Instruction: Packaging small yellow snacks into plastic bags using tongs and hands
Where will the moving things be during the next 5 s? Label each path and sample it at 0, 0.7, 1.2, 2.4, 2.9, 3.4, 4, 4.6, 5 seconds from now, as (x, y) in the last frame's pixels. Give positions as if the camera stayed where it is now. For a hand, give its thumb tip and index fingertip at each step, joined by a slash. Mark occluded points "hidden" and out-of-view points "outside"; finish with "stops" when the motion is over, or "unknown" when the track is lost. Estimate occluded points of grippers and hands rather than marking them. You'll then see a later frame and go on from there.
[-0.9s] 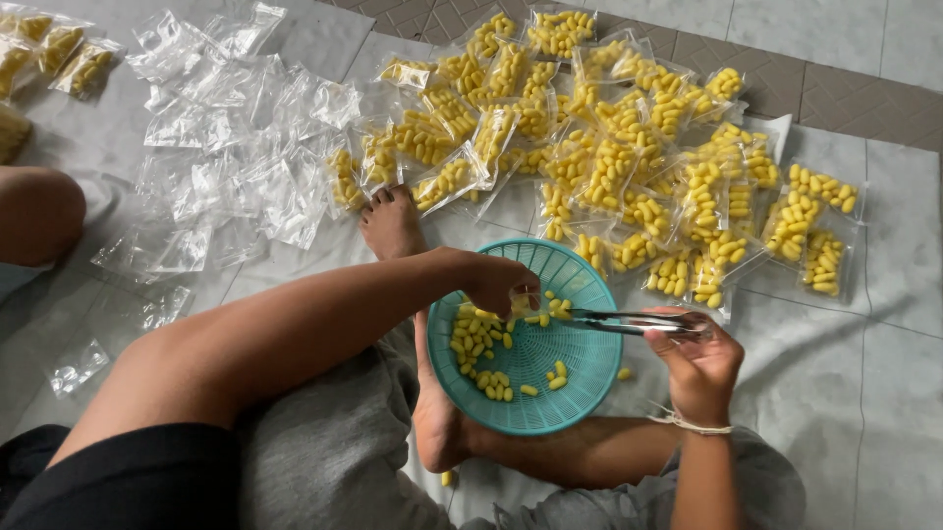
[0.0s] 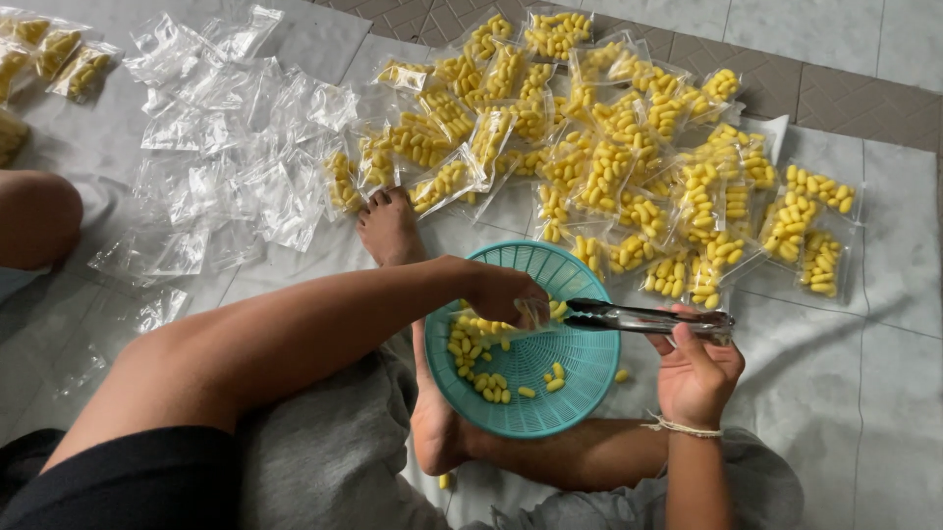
metal tongs: (648, 319) (536, 355) stops
clear bag of yellow snacks: (504, 321) (504, 339) (522, 335) (522, 329) (522, 338) (610, 267) (602, 303) stops
left hand: (525, 327)/(548, 321) (562, 315)/(571, 326) (574, 313)/(572, 319) (569, 307)/(565, 307) (565, 321)/(561, 317) (544, 222)/(532, 208) (415, 230)/(382, 200) (398, 318)/(387, 298) (348, 293)/(338, 268)
right hand: (677, 324)/(684, 313) (581, 329)/(583, 325) (578, 331)/(578, 338) (573, 337)/(573, 340) (571, 341)/(568, 344) (664, 316)/(655, 295) (695, 328)/(672, 311) (641, 346)/(636, 334) (624, 364)/(627, 349)

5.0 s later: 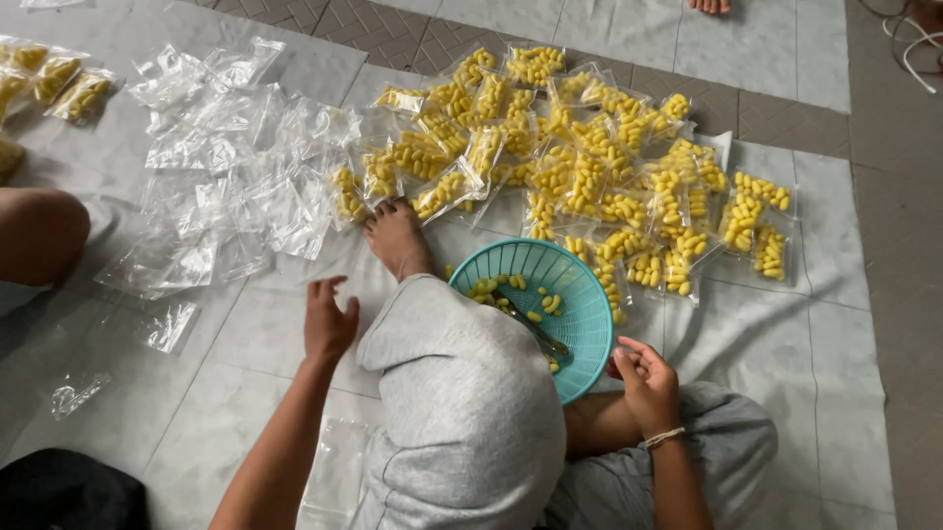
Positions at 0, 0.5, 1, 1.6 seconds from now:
empty clear plastic bag: (299, 221) (307, 218) (328, 263) (335, 274)
left hand: (354, 302)/(344, 279) (334, 253)/(306, 228) (355, 302)/(338, 293) (337, 327)/(348, 326)

